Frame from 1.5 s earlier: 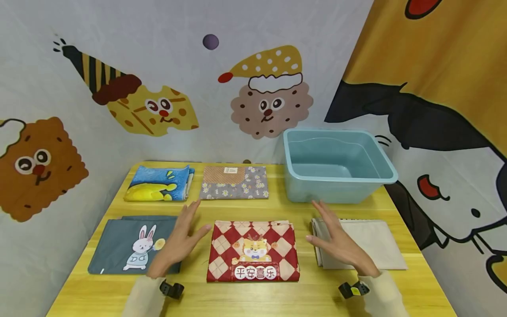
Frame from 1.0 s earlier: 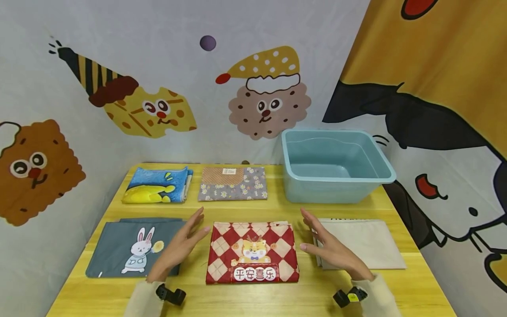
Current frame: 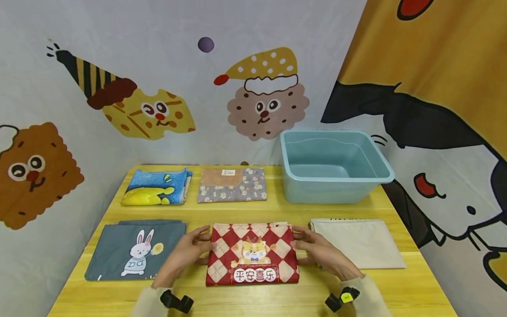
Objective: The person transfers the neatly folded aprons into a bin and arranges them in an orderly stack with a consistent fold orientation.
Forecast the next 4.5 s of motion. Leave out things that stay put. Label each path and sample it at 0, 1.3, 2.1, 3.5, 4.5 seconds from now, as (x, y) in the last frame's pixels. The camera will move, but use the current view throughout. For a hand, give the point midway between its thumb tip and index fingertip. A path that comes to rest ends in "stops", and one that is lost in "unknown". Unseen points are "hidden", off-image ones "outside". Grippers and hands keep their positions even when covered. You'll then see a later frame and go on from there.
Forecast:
red argyle apron with cartoon print: (253, 253) (254, 251) (258, 237) (288, 210) (310, 184)
left hand: (213, 237) (216, 239) (217, 224) (240, 195) (264, 167)
right hand: (293, 236) (293, 242) (299, 226) (333, 198) (357, 170)

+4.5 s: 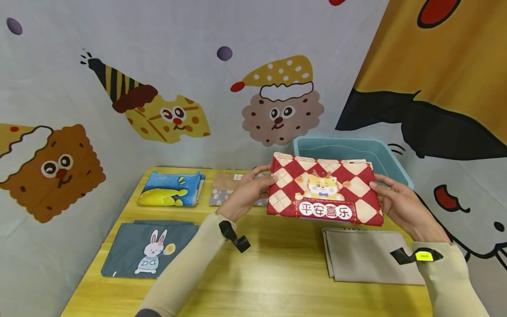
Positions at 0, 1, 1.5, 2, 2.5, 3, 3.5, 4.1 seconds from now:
red argyle apron with cartoon print: (324, 188) (345, 169) (353, 161) (355, 159) (333, 182) stops
left hand: (277, 172) (298, 153) (307, 145) (312, 144) (307, 137) (307, 138) (311, 150) (317, 169)
right hand: (373, 178) (384, 157) (390, 146) (397, 145) (403, 142) (395, 146) (385, 152) (383, 167)

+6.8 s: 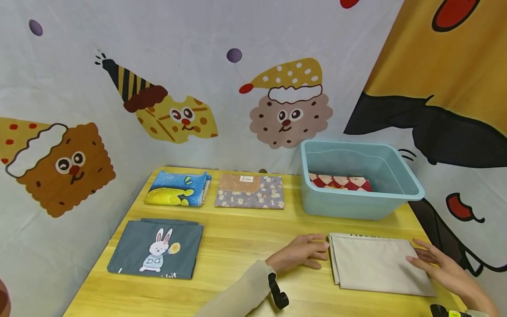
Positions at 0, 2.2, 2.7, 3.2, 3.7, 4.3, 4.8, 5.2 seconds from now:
plain beige folded apron: (379, 263) (371, 263) (367, 257) (364, 252) (363, 248) (366, 239) (367, 229) (366, 213)
left hand: (329, 242) (334, 257) (326, 247) (323, 240) (321, 234) (320, 222) (319, 212) (318, 197)

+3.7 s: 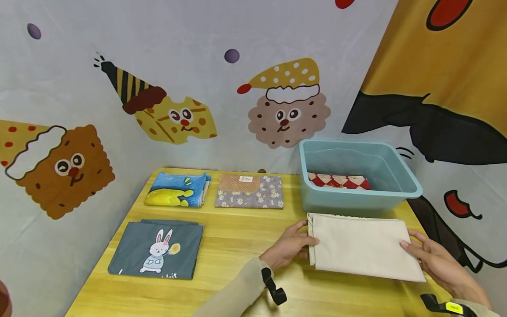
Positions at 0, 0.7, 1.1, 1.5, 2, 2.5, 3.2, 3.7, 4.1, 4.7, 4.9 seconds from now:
plain beige folded apron: (363, 246) (365, 237) (366, 226) (365, 211) (364, 196) (364, 183) (360, 169) (360, 163) (362, 163) (341, 186) (341, 186)
left hand: (320, 232) (319, 221) (319, 210) (318, 195) (317, 178) (317, 168) (315, 156) (318, 150) (320, 150) (317, 142) (317, 145)
right hand: (402, 237) (413, 229) (415, 218) (414, 204) (413, 187) (407, 174) (400, 159) (398, 154) unknown

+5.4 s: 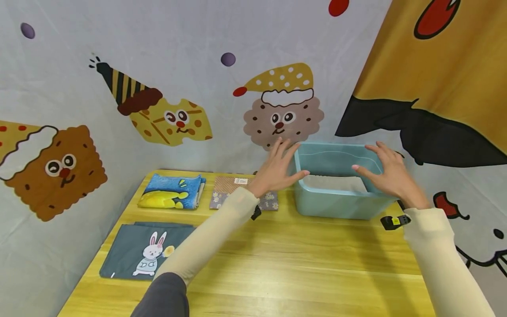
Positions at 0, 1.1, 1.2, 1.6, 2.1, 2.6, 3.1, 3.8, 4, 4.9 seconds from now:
left hand: (305, 157) (268, 169) (264, 168) (249, 166) (238, 167) (226, 167) unknown
right hand: (364, 156) (323, 166) (320, 166) (307, 167) (287, 171) (275, 172) (267, 175) (273, 174) (274, 174) (270, 179)

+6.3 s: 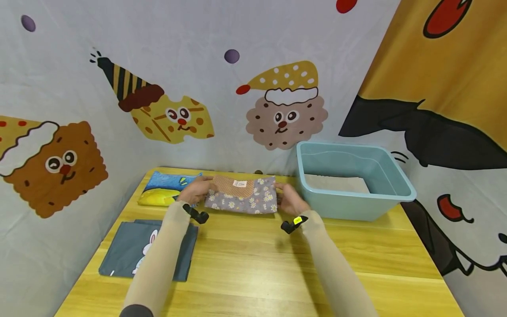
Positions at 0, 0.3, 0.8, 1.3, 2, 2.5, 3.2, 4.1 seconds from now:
purple floral folded apron: (242, 195) (242, 192) (242, 190) (241, 188) (238, 185) (243, 183) (258, 180) (288, 173)
left hand: (216, 181) (215, 181) (212, 181) (207, 180) (202, 178) (204, 175) (218, 170) (247, 159)
right hand: (273, 186) (273, 186) (273, 188) (272, 186) (272, 183) (280, 179) (295, 176) (327, 168)

